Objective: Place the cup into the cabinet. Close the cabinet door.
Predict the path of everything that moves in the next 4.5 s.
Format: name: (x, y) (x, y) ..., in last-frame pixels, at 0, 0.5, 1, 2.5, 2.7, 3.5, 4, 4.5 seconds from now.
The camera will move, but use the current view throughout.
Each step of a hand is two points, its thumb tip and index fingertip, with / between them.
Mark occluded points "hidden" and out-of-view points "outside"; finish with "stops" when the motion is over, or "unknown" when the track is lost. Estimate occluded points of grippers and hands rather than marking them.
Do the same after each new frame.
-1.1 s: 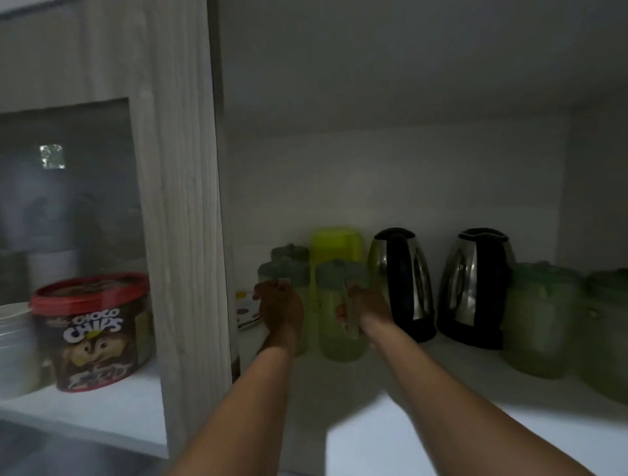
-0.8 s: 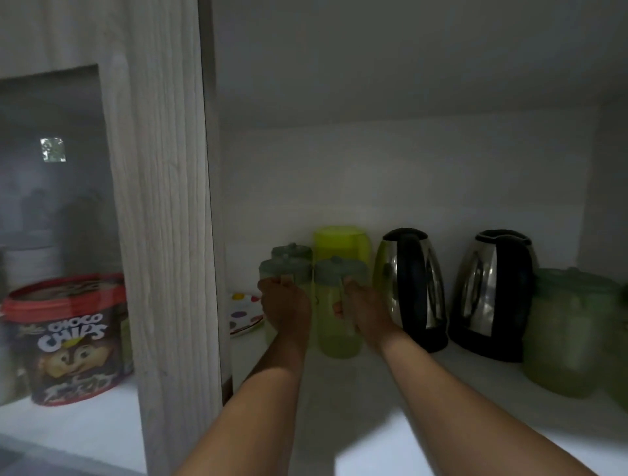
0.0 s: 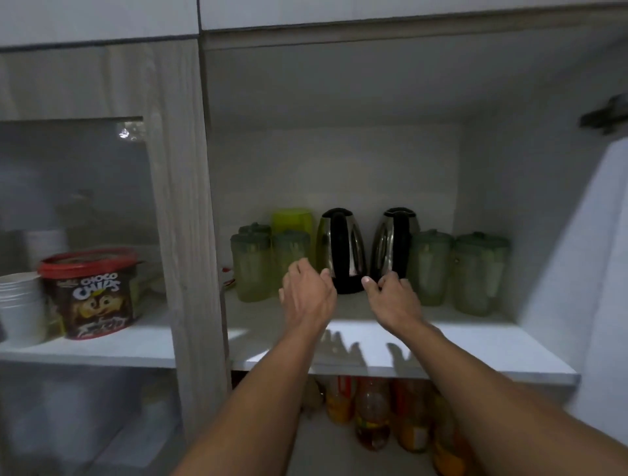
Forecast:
wood-framed glass cabinet door: (610, 294) (610, 294) (610, 294) outside (611, 431) (411, 285) (403, 271) (425, 279)
left hand: (324, 266)/(305, 259) (477, 372)/(444, 339) unknown
right hand: (366, 276)/(381, 284) outside unknown

